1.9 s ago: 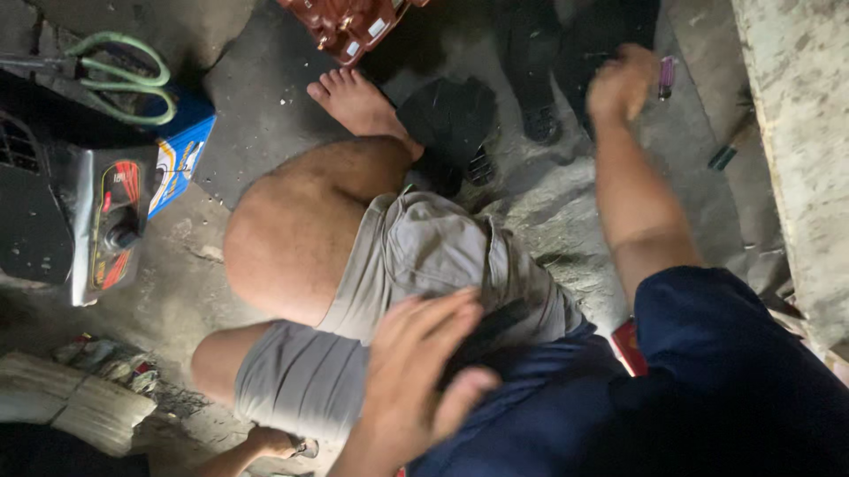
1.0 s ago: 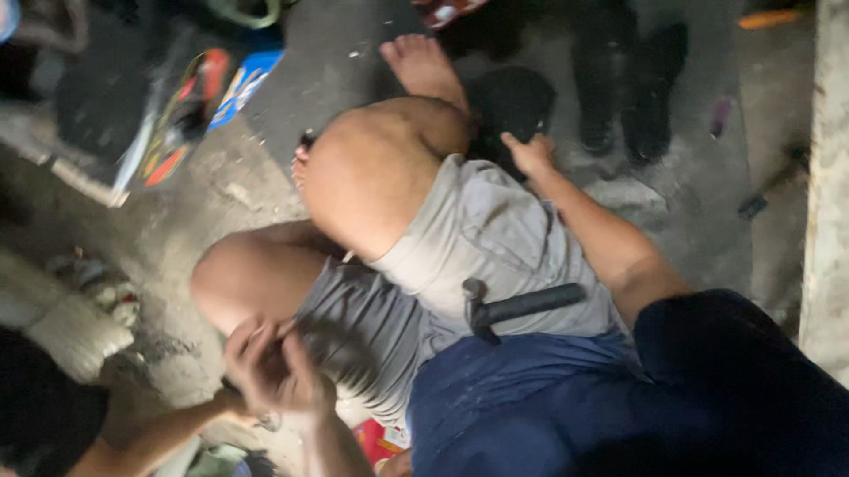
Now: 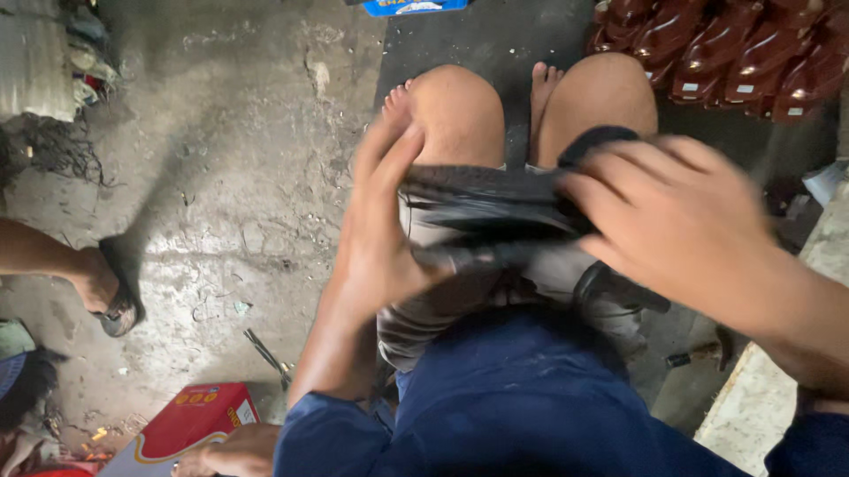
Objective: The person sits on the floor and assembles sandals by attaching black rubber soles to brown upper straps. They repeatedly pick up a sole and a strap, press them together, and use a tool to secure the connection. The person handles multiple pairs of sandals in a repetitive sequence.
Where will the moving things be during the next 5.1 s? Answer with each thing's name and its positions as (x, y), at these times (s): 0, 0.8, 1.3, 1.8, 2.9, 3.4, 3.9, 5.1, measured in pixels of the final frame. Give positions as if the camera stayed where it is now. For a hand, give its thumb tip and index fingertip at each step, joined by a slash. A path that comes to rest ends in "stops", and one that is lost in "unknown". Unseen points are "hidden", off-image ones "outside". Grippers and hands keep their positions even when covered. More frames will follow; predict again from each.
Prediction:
stack of black rubber soles: (511, 215) (501, 217) (499, 187) (516, 199) (614, 100) outside outside hidden
left hand: (488, 258)/(417, 133) (431, 228)/(415, 197) (428, 220)/(392, 152) (473, 227)/(446, 162) (526, 117)/(471, 33) outside outside unknown
right hand: (593, 250)/(591, 179) (590, 182)/(584, 137) (553, 232)/(525, 155) (579, 231)/(573, 138) (678, 183)/(720, 96) outside outside unknown

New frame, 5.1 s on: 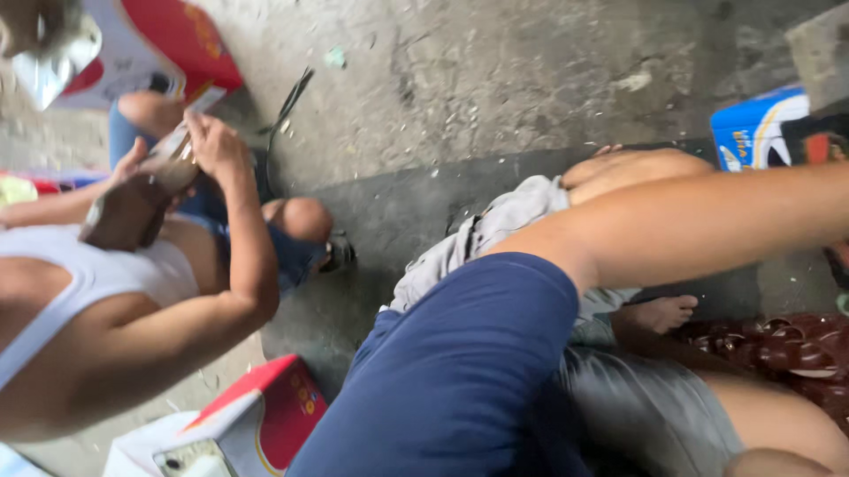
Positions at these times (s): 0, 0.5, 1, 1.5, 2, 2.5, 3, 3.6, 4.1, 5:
black rubber sole: hidden hidden hidden outside outside outside outside (686, 419) (702, 427) (702, 427)

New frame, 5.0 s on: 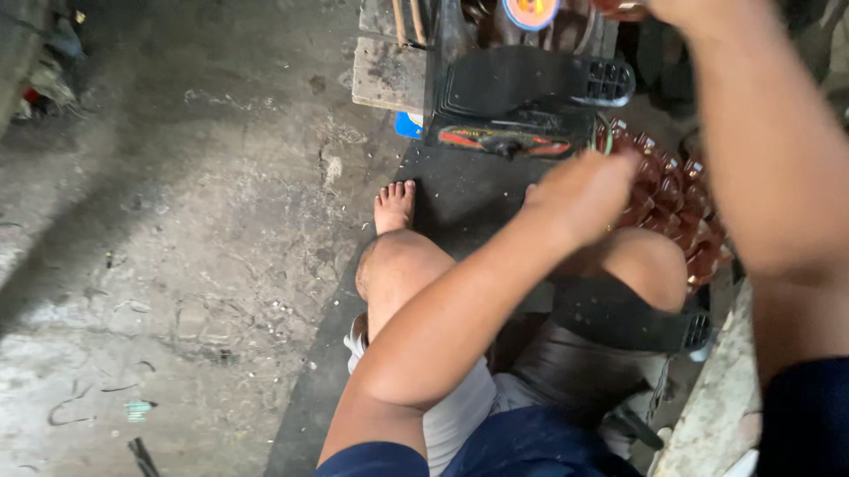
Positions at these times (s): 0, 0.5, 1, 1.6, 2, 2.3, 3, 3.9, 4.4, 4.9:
black rubber sole: (626, 315) (626, 315) (626, 315) (626, 315) (637, 339) (721, 391) (609, 432) (601, 435) (570, 434) (584, 373)
brown strapped sandal upper: hidden hidden hidden (650, 240) (616, 395) (599, 403) (615, 445) (578, 432) (589, 381) (598, 336)
left hand: (616, 183)/(622, 174) (625, 206)/(618, 179) (627, 85)/outside (685, 197)/(666, 156) (602, 349)/(599, 294) (583, 368)/(580, 324) (609, 441)/(615, 363) (621, 428)/(609, 362) (602, 426)/(590, 370) (519, 389)/(491, 340)

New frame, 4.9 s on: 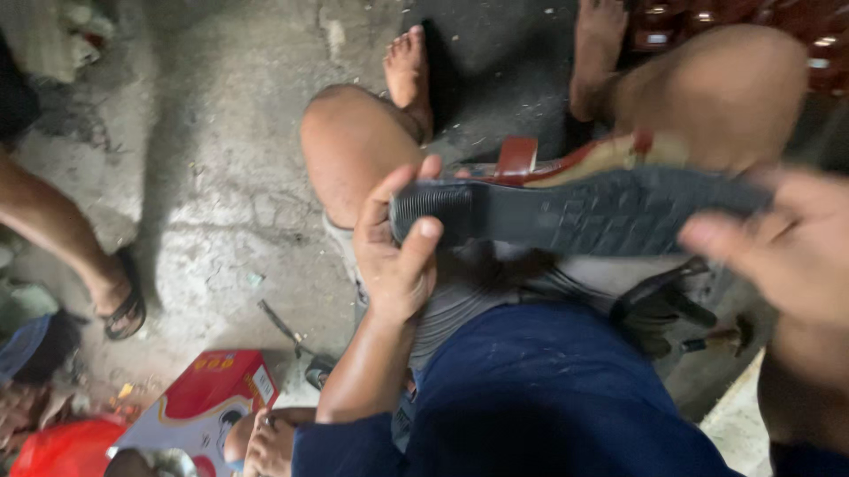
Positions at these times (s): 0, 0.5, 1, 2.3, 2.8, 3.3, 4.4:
black rubber sole: (577, 215) (592, 248) (582, 251) (573, 230) (575, 235) (593, 191) (639, 193)
brown strapped sandal upper: (570, 159) (586, 178) (585, 166) (563, 167) (571, 175) (585, 228) (607, 212)
left hand: (432, 228)/(412, 179) (588, 273)/(552, 199) (582, 239)/(575, 212) (525, 198)/(521, 196) (541, 184)/(543, 171) (499, 184)/(480, 153) (646, 217)/(647, 201)
right hand: (680, 228)/(689, 205) (644, 183)/(676, 172) (621, 193)/(648, 165) (610, 191)/(617, 179) (592, 175)/(588, 170) (653, 230)/(685, 181) (675, 233)/(686, 192)

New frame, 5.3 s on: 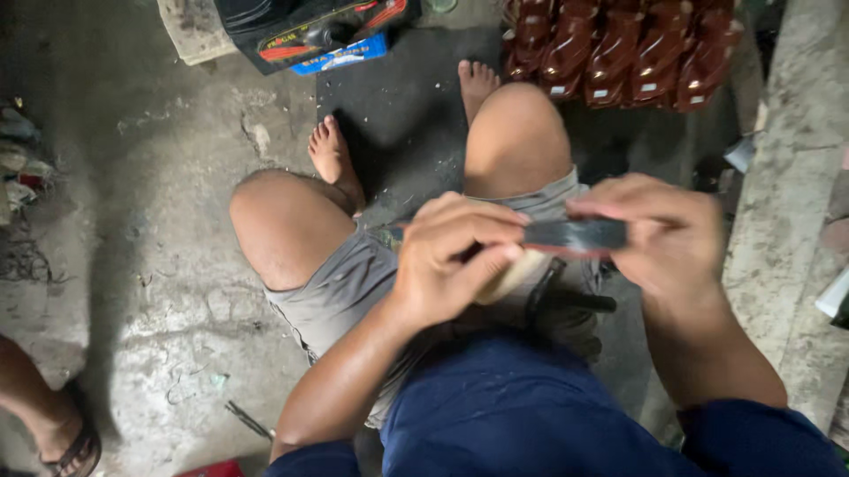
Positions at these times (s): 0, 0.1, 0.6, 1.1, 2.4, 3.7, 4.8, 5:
black rubber sole: (531, 235) (592, 270) (523, 263) (456, 252) (434, 218) hidden (475, 268) (477, 250)
brown strapped sandal upper: (524, 262) (563, 298) (503, 337) (467, 274) (441, 244) (442, 235) (456, 263) (460, 249)
left hand: (522, 250)/(517, 235) (552, 279)/(545, 251) (503, 329)/(476, 279) (441, 301)/(397, 272) (394, 266)/(381, 222) (420, 227)/(422, 195) (469, 304)/(413, 190) (474, 301)/(418, 193)
right hand: (611, 257)/(610, 208) (658, 318)/(662, 249) (526, 359)/(506, 285) (470, 294)/(458, 246) (497, 215)/(480, 176) (481, 256)/(477, 246) (547, 326)/(516, 293) (577, 298)/(552, 271)

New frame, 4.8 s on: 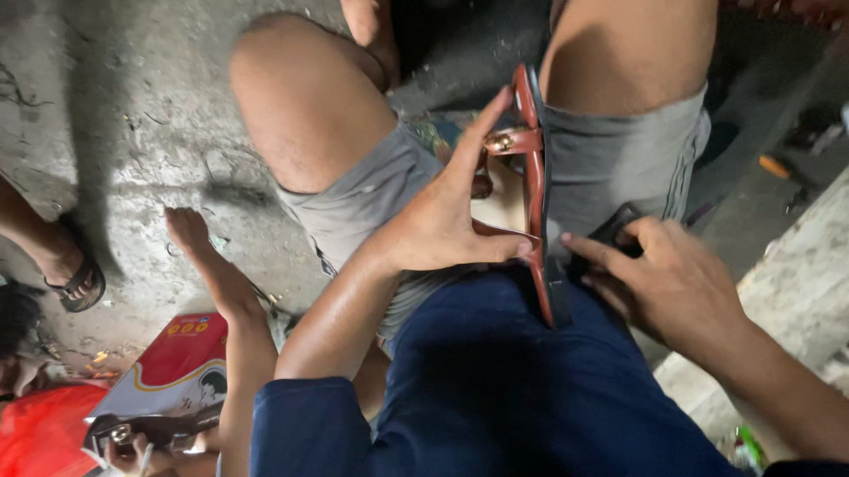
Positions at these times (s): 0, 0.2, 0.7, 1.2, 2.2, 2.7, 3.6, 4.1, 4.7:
black-handled claw hammer: (610, 245) (645, 252) (646, 266) (648, 259) (679, 224) (710, 200) (769, 231) (691, 241) (660, 260)
black rubber sole: (552, 212) (559, 188) (565, 181) (567, 187) (576, 191) (593, 195) (617, 196) (569, 202) (549, 251)
brown strapped sandal upper: (528, 199) (536, 181) (542, 175) (546, 180) (546, 190) (563, 194) (584, 195) (544, 205) (527, 252)
left hand: (529, 252)/(496, 84) (535, 248)/(500, 90) (542, 263)/(511, 102) (541, 258)/(520, 115) (561, 200)/(553, 56) (578, 205)/(590, 69) (612, 209)/(625, 91) (556, 225)/(563, 160) (545, 290)/(574, 176)
right hand: (596, 282)/(575, 240) (642, 259)/(628, 225) (588, 270)/(592, 251) (592, 268)/(591, 251) (604, 226)/(610, 203) (637, 220)/(636, 196) (658, 236)/(664, 212) (609, 237)/(616, 222) (601, 286)/(599, 269)

